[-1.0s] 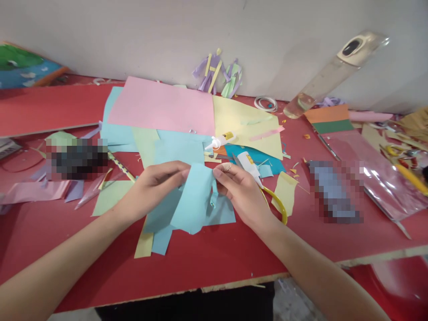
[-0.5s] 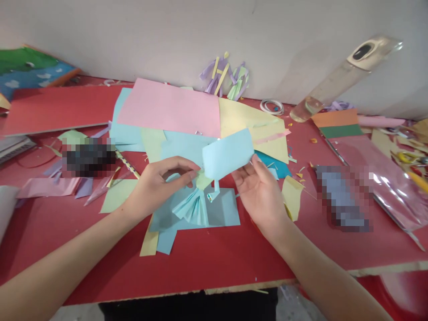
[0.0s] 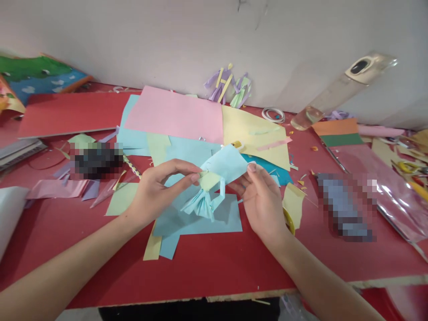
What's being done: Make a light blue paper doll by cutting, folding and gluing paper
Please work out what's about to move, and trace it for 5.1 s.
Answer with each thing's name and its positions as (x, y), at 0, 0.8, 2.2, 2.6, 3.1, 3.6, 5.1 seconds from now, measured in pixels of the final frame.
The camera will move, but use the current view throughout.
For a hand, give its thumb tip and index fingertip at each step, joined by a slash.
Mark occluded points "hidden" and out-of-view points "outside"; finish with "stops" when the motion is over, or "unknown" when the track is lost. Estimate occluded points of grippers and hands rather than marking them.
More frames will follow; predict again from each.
light blue paper doll with pleated skirt and green top: (205, 195) (216, 201) (206, 197) (199, 199) (209, 192) (205, 200) (200, 207)
light blue cut paper piece: (226, 164) (229, 164) (217, 180) (212, 198) (209, 199) (221, 188) (186, 270)
left hand: (197, 177)/(201, 173) (200, 204)/(217, 208) (199, 181)/(202, 177) (201, 182)/(210, 185) (205, 184)/(214, 185) (207, 193)/(213, 177) (203, 185)/(205, 186)
right hand: (251, 165)/(248, 170) (257, 169)/(253, 170) (232, 182)/(231, 188) (227, 186)/(227, 188) (233, 182)/(231, 183) (235, 187)/(236, 192) (231, 254)/(226, 253)

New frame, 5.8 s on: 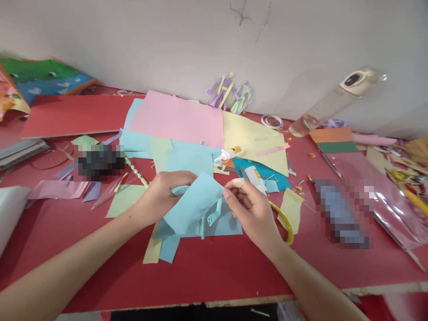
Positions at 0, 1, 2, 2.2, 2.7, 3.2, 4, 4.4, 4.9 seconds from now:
light blue cut paper piece: (194, 204) (194, 202) (198, 202) (199, 206) (200, 213) (198, 212) (195, 211) (193, 213) (194, 215)
left hand: (196, 191)/(200, 198) (204, 190)/(193, 195) (204, 191)/(211, 178) (204, 194)/(213, 189) (204, 192)/(211, 187) (205, 187)/(205, 182) (206, 186)/(201, 187) (206, 188)/(202, 189) (208, 187)/(205, 189)
right hand: (224, 190)/(226, 196) (220, 188)/(223, 191) (223, 189)/(222, 192) (223, 190)/(222, 196) (221, 191)/(221, 191) (220, 192)/(221, 188) (217, 193)/(218, 192) stops

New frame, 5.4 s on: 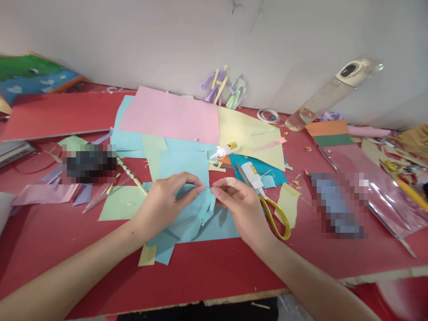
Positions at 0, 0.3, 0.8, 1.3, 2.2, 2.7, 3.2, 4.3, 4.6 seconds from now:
right hand: (213, 189)/(215, 188) (213, 189)/(218, 188) (215, 189)/(220, 190) (214, 191)/(218, 190) (209, 196)/(209, 202) stops

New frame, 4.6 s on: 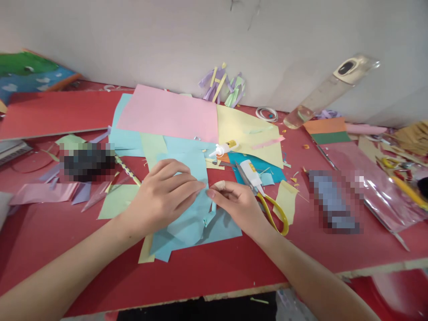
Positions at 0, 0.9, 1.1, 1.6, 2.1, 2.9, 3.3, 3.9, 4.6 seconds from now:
light blue paper doll with pleated skirt and green top: (210, 214) (209, 210) (217, 207) (209, 201) (209, 198) (209, 202) (199, 202) (201, 237) (188, 251)
light blue cut paper piece: (190, 221) (193, 219) (202, 208) (203, 195) (204, 191) (212, 196) (210, 210) (192, 244) (173, 264)
left hand: (196, 188)/(203, 188) (189, 195)/(198, 205) (198, 189)/(215, 192) (184, 190)/(210, 187) (182, 182)/(204, 184) (186, 184)/(203, 187) (182, 178)/(190, 179) (198, 190)/(201, 193) (196, 193)/(197, 198)
right hand: (208, 191)/(211, 200) (216, 197)/(207, 203) (228, 198)/(218, 196) (226, 206)/(224, 193) (221, 191)/(215, 192) (218, 196)/(219, 197) (226, 207)/(236, 207) (220, 217)/(233, 226) (214, 230)/(219, 235)

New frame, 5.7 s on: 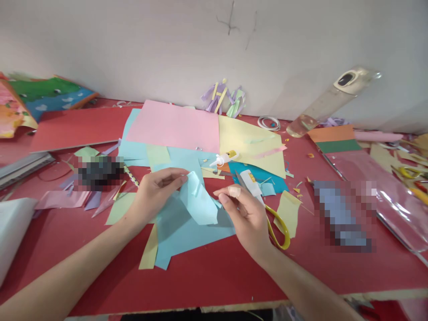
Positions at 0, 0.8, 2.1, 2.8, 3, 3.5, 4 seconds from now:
light blue paper doll with pleated skirt and green top: (215, 205) (203, 222) (195, 205) stops
light blue cut paper piece: (200, 201) (189, 218) (184, 203) stops
right hand: (222, 197)/(217, 200) (213, 210)/(219, 214) (200, 227)/(208, 234) (204, 221)/(194, 225) (196, 230)/(199, 233) (201, 225)/(199, 225) (198, 226)/(200, 227)

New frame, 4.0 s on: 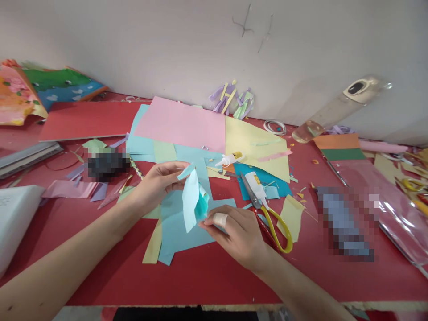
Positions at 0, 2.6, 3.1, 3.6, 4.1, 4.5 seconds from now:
light blue paper doll with pleated skirt and green top: (201, 205) hidden hidden hidden (158, 245) (155, 245)
light blue cut paper piece: (191, 202) hidden hidden hidden (129, 268) (126, 267)
right hand: (204, 224)/(206, 225) (210, 216)/(213, 220) (208, 219)/(211, 223) (206, 225)/(214, 233) (207, 227)/(208, 234) (203, 233)/(209, 237)

